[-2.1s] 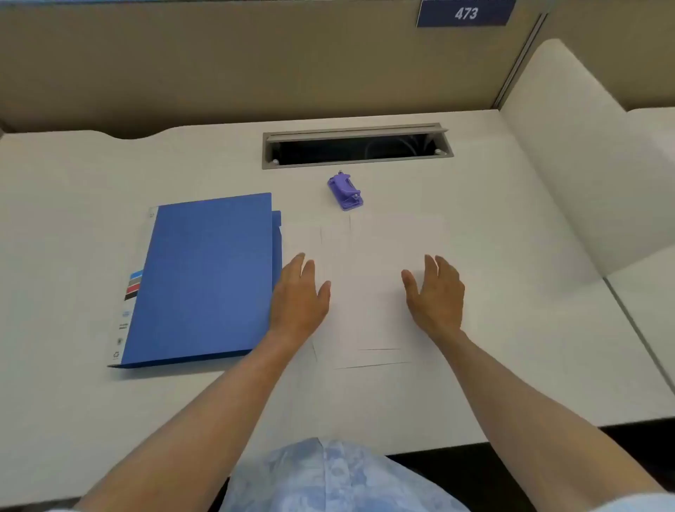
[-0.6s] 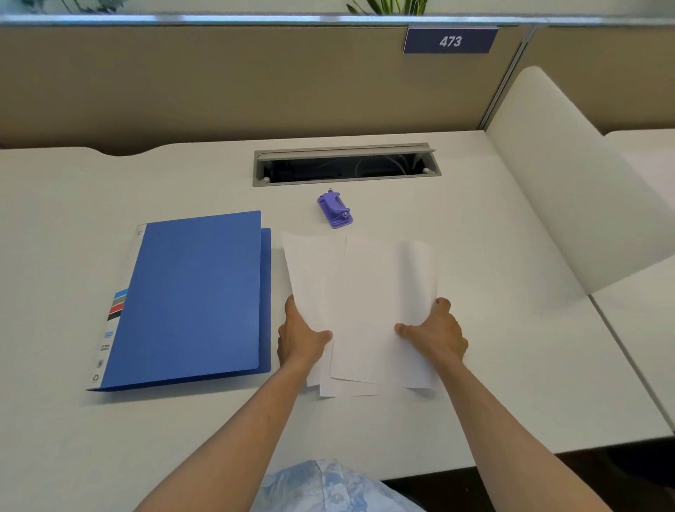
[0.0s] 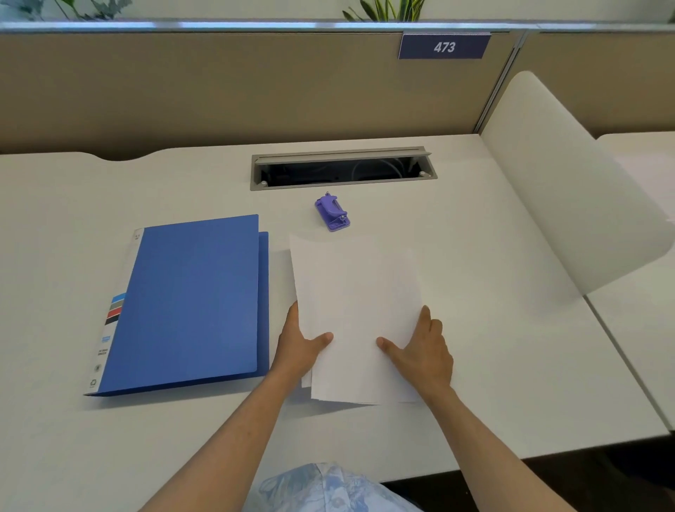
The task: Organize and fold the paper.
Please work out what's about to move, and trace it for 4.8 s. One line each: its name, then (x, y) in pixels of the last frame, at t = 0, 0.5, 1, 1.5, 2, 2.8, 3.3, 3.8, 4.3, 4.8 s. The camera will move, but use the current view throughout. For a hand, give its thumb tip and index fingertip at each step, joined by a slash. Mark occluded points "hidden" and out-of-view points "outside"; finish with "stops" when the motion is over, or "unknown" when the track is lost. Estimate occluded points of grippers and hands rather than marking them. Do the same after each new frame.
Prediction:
stack of white paper: (356, 319) (357, 318) (368, 315) (367, 264) (369, 270) (358, 265) (349, 291) (343, 268) (349, 300) (382, 294)
left hand: (333, 330)/(308, 299) (328, 336)/(310, 301) (329, 328)/(325, 301) (327, 290)/(311, 265) (329, 290)/(314, 271) (324, 244)/(318, 218) (283, 196)/(299, 185) (264, 197)/(273, 183) (279, 245)/(276, 222) (351, 320)/(382, 293)
right hand: (380, 335)/(428, 308) (415, 315)/(425, 315) (396, 315)/(397, 301) (398, 285)/(414, 260) (396, 289)/(406, 271) (398, 288)/(393, 265) (395, 299)/(392, 279) (405, 322)/(390, 302) (388, 332)/(400, 311) (390, 316)/(395, 295)

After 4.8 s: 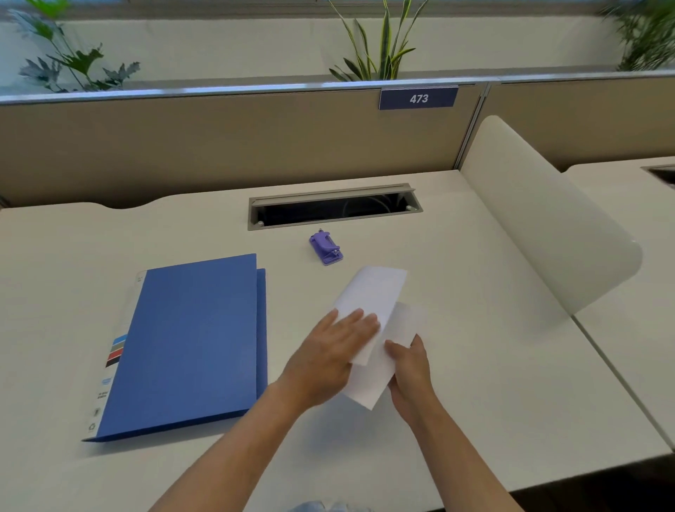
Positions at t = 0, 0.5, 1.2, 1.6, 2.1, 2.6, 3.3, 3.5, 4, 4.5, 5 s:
stack of white paper: (374, 322) (370, 325) (351, 329) (355, 331) (354, 329) (356, 328) (354, 333) (349, 327) (365, 317) (367, 322) (371, 323)
left hand: (346, 349)/(374, 321) (363, 381)/(387, 358) (351, 339)/(326, 298) (351, 347)/(327, 313) (349, 341)/(331, 312) (348, 334)/(327, 310) (342, 354)/(325, 326) (343, 353)/(326, 324) (342, 351)/(327, 325) (344, 372)/(334, 330) (339, 374)/(334, 333)
right hand: (384, 344)/(388, 324) (408, 319)/(382, 322) (374, 323)/(368, 309) (370, 341)/(364, 324) (366, 342)/(370, 312) (365, 342)/(366, 320) (364, 348)/(365, 323) (367, 346)/(365, 325) (380, 345)/(378, 324) (385, 349)/(381, 331) (387, 350)/(383, 332)

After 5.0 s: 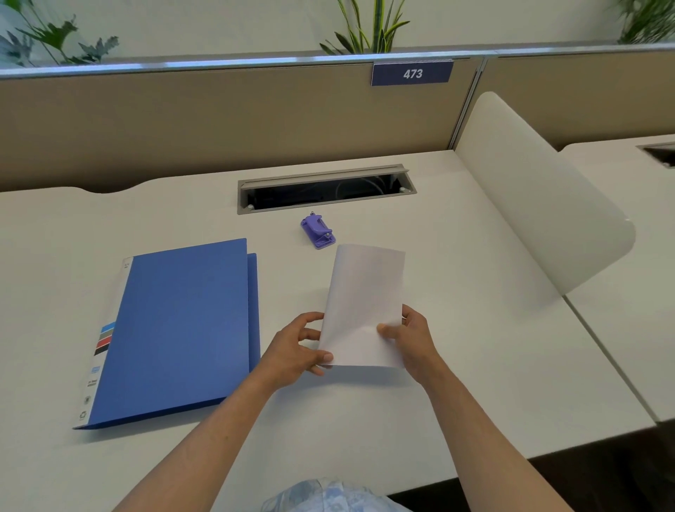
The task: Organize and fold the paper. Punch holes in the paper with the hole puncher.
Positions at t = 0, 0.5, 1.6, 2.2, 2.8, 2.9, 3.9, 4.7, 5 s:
stack of white paper: (364, 306) (364, 309) (360, 343) (346, 300) (373, 302) (379, 300) (409, 282) (394, 319) (389, 313)
purple hole punch: (317, 230) (317, 230) (317, 230) (317, 230) (317, 230) (317, 230) (322, 237) (325, 319) (323, 319)
left hand: (332, 358)/(327, 317) (328, 352)/(310, 334) (319, 329)/(328, 315) (312, 294)/(310, 297) (319, 272)/(335, 277) (307, 268)/(324, 282) (315, 234)/(318, 240) (315, 318)/(320, 327) (311, 306)/(311, 317)
right hand: (380, 332)/(376, 315) (379, 340)/(376, 322) (404, 337)/(377, 340) (425, 307)/(432, 293) (400, 292)/(393, 279) (407, 291)/(398, 278) (434, 277)/(427, 266) (420, 309)/(411, 296) (414, 305)/(405, 292)

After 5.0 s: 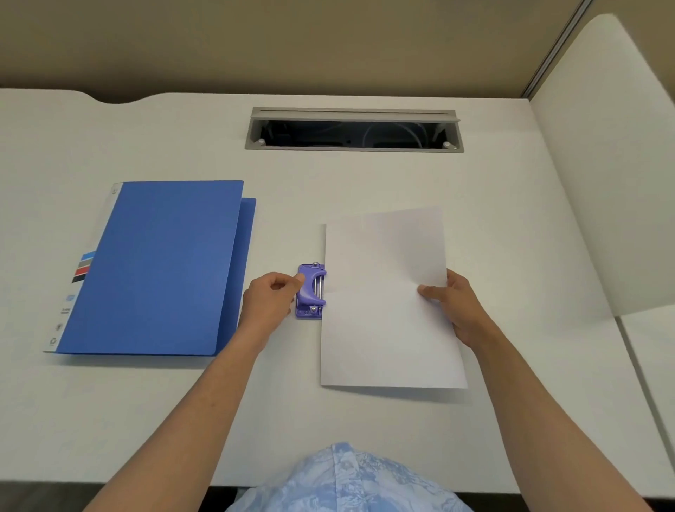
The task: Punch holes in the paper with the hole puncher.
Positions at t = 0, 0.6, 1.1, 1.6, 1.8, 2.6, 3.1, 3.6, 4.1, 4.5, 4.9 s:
stack of white paper: (388, 298) (374, 295) (376, 292) (374, 292) stops
left hand: (299, 274)/(298, 286) (305, 279)/(300, 282) (306, 280)/(300, 282) (305, 280)/(300, 281) (306, 280)/(299, 281) (297, 243)/(292, 270) (292, 247)/(291, 267) (287, 252)/(287, 253) (290, 252)/(287, 251) (291, 253)/(289, 251) (292, 254)/(290, 246)
right hand: (421, 294)/(414, 277) (407, 289)/(400, 274) (407, 287)/(401, 271) (407, 287)/(400, 270) (407, 286)/(400, 271) (407, 287)/(398, 271) (408, 289)/(399, 271) (405, 288)/(398, 272) (394, 290)/(412, 263) (390, 290)/(410, 254) (390, 287)/(408, 254)

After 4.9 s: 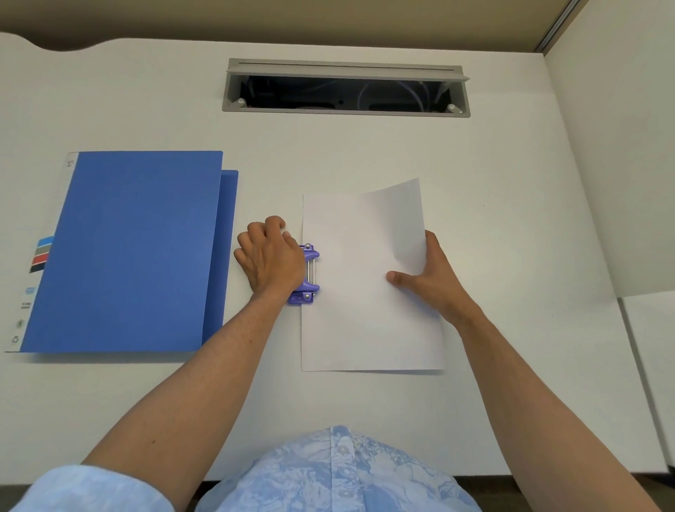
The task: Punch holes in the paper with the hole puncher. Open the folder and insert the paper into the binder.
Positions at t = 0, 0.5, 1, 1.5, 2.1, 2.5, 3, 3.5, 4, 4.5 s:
stack of white paper: (368, 279) (367, 279) (370, 280) (409, 287) (446, 268) (445, 275) (406, 284) (335, 301) (283, 316) (246, 301)
purple hole punch: (305, 274) (303, 275) (305, 274) (307, 275) (359, 203) (368, 191) (361, 190) (354, 189) stops
blue ring binder: (128, 249) (128, 249) (128, 249) (128, 249) (128, 249) (128, 249) (128, 249) (105, 260) (3, 303) outside
left hand: (281, 236)/(279, 226) (278, 236)/(274, 212) (285, 227)/(279, 223) (306, 252)/(294, 264) (362, 183)/(350, 196) (372, 169)/(361, 186) (251, 248)/(220, 216) (192, 277)/(178, 221) outside/(3, 182) outside
right hand: (390, 272)/(409, 234) (394, 264)/(404, 238) (400, 265)/(410, 239) (442, 274)/(455, 246) (491, 262)/(502, 231) (486, 268)/(499, 238) (446, 277)/(455, 247) (365, 301)/(381, 268) (305, 316)/(331, 281) (259, 290)/(287, 257)

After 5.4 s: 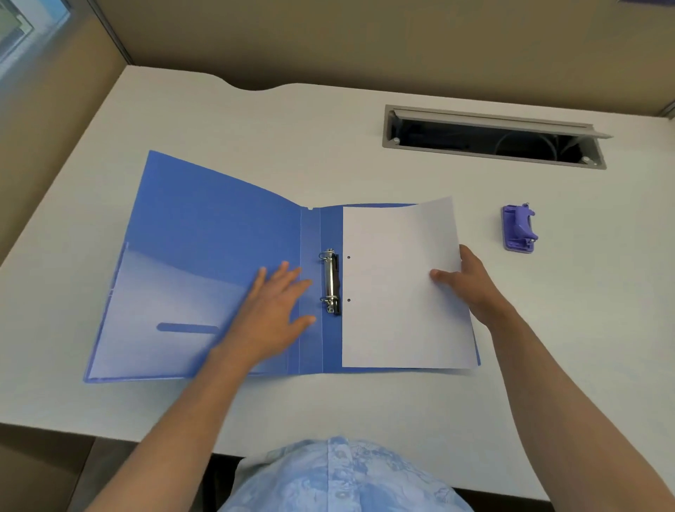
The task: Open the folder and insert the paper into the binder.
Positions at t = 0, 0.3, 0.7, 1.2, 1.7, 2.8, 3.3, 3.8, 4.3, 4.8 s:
stack of white paper: (404, 285) (402, 286) (436, 294) stops
black plastic paper clamp bar: (337, 284) (337, 284) (337, 284) (337, 284) (337, 284) (375, 280) (382, 282) (400, 276) (351, 268) (372, 285)
left hand: (311, 313)/(307, 276) (309, 302)/(319, 306) (335, 304)/(353, 304) (356, 298)/(349, 304) (354, 297)/(347, 306) (372, 283)/(364, 278) (375, 282)/(366, 282) (381, 279)/(377, 281) (329, 272)/(323, 278) (351, 277)/(336, 276)
right hand: (434, 272)/(440, 252) (436, 268)/(457, 249) (381, 300)/(380, 287) (373, 301)/(370, 302) (377, 301)/(376, 307) (400, 304)/(392, 292) stops

